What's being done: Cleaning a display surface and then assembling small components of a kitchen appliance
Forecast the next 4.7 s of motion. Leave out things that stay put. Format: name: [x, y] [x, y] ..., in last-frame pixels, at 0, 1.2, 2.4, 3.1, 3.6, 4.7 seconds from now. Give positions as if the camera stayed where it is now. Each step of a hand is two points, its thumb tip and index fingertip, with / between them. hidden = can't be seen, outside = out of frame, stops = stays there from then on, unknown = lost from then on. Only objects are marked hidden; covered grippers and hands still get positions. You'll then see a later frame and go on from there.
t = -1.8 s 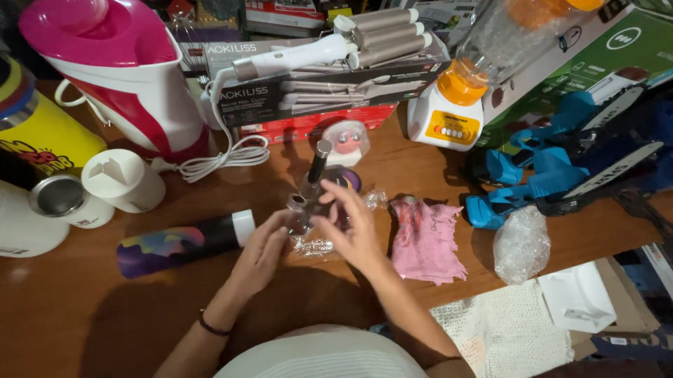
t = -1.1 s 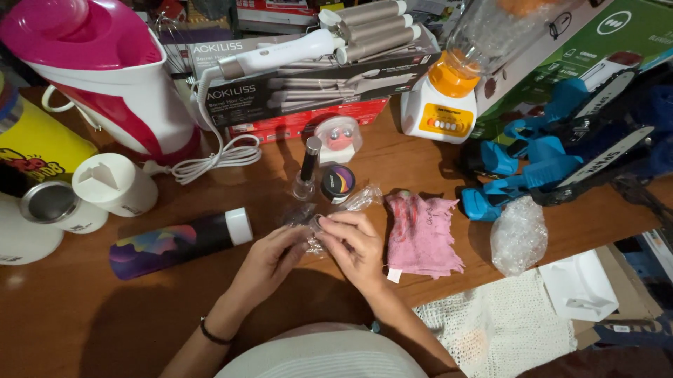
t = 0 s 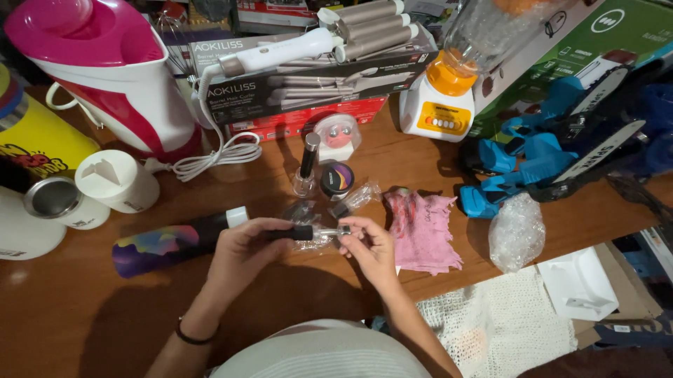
clear wine pourer with black end: [310, 233] [308, 225] [273, 189] [278, 190] stops
black foil cutter: [300, 213] [300, 213] [300, 213] [300, 213] [301, 213] [317, 227]
small clear plastic bag: [300, 212] [300, 212] [300, 212] [300, 212] [303, 214] [316, 225]
crinkled clear plastic wrapper: [316, 244] [316, 244] [316, 244] [311, 246] [336, 220] hidden
left hand: [290, 246]/[290, 228] [279, 237]/[276, 219] [275, 189]/[277, 172] [288, 204]/[286, 193] [294, 231]/[295, 218] [302, 222]/[299, 210]
right hand: [343, 237]/[344, 220] [344, 235]/[344, 214] [336, 234]/[335, 221] [317, 254]/[312, 243] [350, 240]/[339, 230] [332, 240]/[327, 230]

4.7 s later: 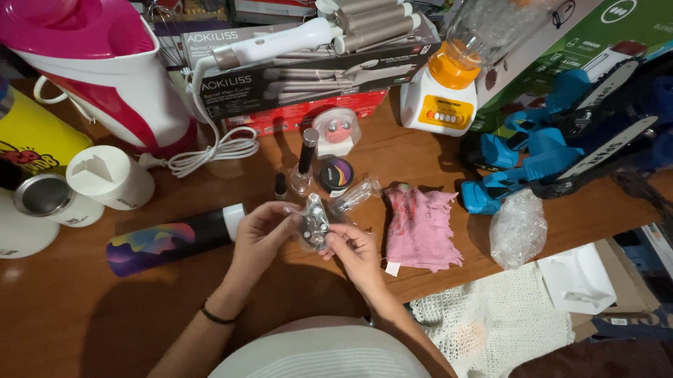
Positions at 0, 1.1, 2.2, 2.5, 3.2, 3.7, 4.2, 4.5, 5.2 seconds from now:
black foil cutter: [314, 225] [315, 228] [321, 227] [319, 231] [309, 225] [308, 232] [310, 250] [309, 240] [340, 211]
small clear plastic bag: [313, 224] [315, 228] [318, 226] [317, 230] [309, 222] [310, 228] [315, 245] [315, 237] [278, 237]
left hand: [299, 219]/[296, 207] [301, 227]/[290, 207] [292, 230]/[296, 220] [297, 238]/[297, 228] [310, 250]/[307, 245] [299, 239]/[292, 240] [301, 233]/[306, 224] [298, 232]/[301, 218] [262, 225]/[265, 214]
right hand: [330, 237]/[325, 227] [340, 236]/[336, 226] [347, 226]/[340, 224] [343, 226]/[340, 218] [312, 242]/[312, 240] [327, 239]/[331, 242] [338, 235]/[343, 237] [328, 243]/[329, 236] [359, 216]/[354, 216]

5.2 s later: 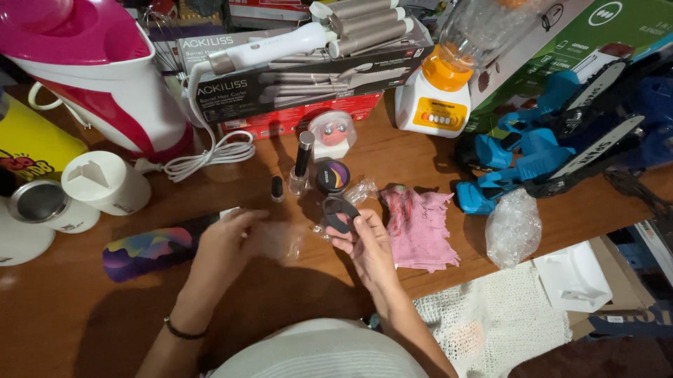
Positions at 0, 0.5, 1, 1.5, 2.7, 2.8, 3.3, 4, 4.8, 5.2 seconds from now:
black foil cutter: [339, 214] [314, 216] [318, 153] [315, 138] [318, 141] stops
colorful cylindrical package with white cap: [171, 247] [165, 216] stops
left hand: [261, 229]/[264, 218] [309, 229]/[305, 199] [308, 176]/[285, 134] [319, 157]/[315, 138] [316, 157]/[314, 135] [316, 156]/[313, 129] [314, 155]/[312, 125] [316, 156]/[312, 132] [317, 156]/[312, 135] [317, 157]/[311, 137]
right hand: [357, 219]/[353, 218] [319, 242]/[320, 226] [325, 178]/[326, 162] [323, 150]/[301, 135] [324, 160]/[309, 115] [322, 161]/[309, 115] [319, 162]/[304, 118] [335, 157]/[309, 127] [323, 162]/[311, 123] [325, 162]/[320, 123]

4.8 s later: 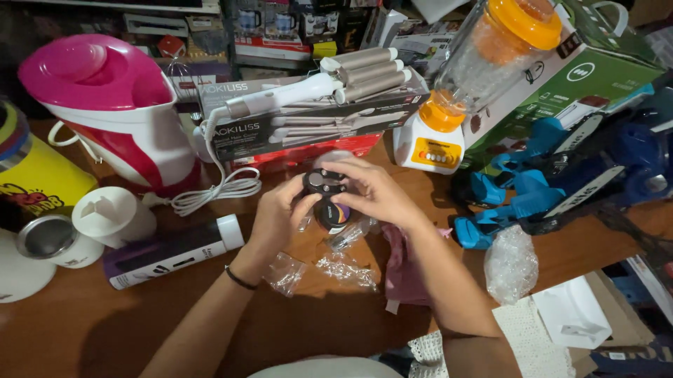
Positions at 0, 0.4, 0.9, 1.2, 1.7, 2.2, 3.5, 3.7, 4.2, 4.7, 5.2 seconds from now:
black foil cutter: [324, 184] [324, 183] [326, 181] [328, 178] [333, 209] [326, 208] [326, 177] [325, 177] [325, 177] [327, 181] [344, 166]
left hand: [322, 195]/[318, 174] [322, 195]/[316, 176] [321, 197]/[315, 178] [323, 197]/[317, 180] [319, 219]/[322, 198] [311, 208]/[312, 194] [327, 195]/[324, 178] [325, 195]/[323, 178] [325, 195]/[321, 180] [323, 198]/[319, 182] [325, 200]/[320, 185]
right hand: [329, 201]/[318, 165] [330, 201]/[326, 164] [329, 201]/[329, 158] [332, 200]/[334, 156] [338, 229]/[344, 196] [330, 224]/[329, 187] [332, 195]/[316, 162] [329, 196]/[311, 160] [329, 194]/[315, 160] [331, 195]/[326, 164] [350, 190]/[351, 147]

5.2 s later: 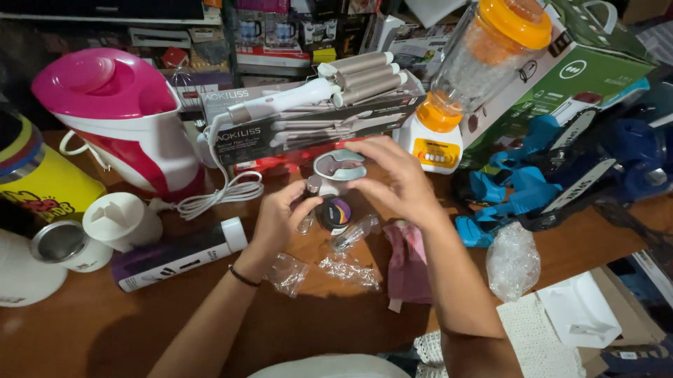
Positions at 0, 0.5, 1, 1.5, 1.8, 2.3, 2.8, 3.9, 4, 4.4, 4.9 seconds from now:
black foil cutter: [341, 166] [337, 217] [341, 234] [336, 229] [336, 229] [335, 235] [330, 252] [337, 274] [337, 275] [342, 275] [328, 279]
small clear plastic bag: [286, 274] [286, 274] [286, 274] [286, 274] [286, 274] [286, 274] [286, 274] [294, 280] [294, 279] [303, 272] [302, 278]
left hand: [325, 201]/[320, 187] [320, 227]/[316, 199] [335, 237]/[335, 220] [330, 234]/[330, 216] [326, 234]/[328, 218] [326, 239]/[327, 224] [314, 253]/[316, 240] [296, 280]/[303, 260] [296, 280]/[303, 261] [303, 292]/[305, 254] [301, 292]/[310, 252]
right hand: [347, 189]/[346, 147] [360, 221]/[326, 226] [363, 229]/[335, 248] [354, 229]/[326, 242] [354, 233]/[323, 237] [357, 240]/[323, 239] [333, 271]/[319, 243] [335, 294]/[341, 261] [336, 295]/[342, 262] [340, 294]/[349, 257] [332, 295]/[332, 265]

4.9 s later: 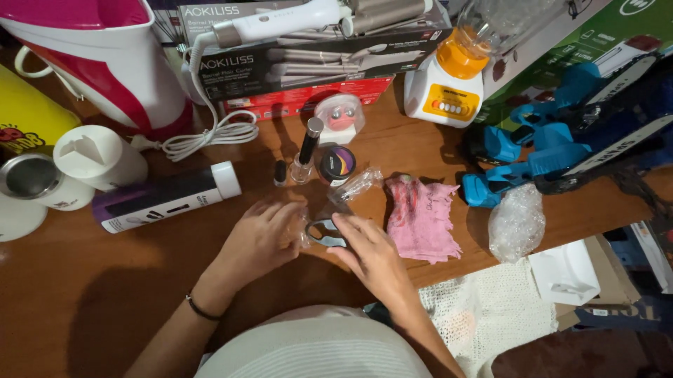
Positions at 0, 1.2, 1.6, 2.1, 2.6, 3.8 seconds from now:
black foil cutter: [326, 233] [307, 232] [308, 227] [300, 237] [312, 239] [309, 239]
small clear plastic bag: [299, 230] [302, 233] [303, 238] [303, 242] [312, 234] [310, 235]
left hand: [297, 244]/[308, 204] [308, 253]/[315, 206] [312, 246]/[313, 203] [312, 236]/[311, 201] [311, 239]/[310, 217] [307, 233]/[306, 229]
right hand: [330, 249]/[332, 218] [322, 254]/[318, 229] [331, 250]/[326, 234] [317, 253]/[324, 232] [329, 235]/[345, 212] [320, 229]/[346, 202]

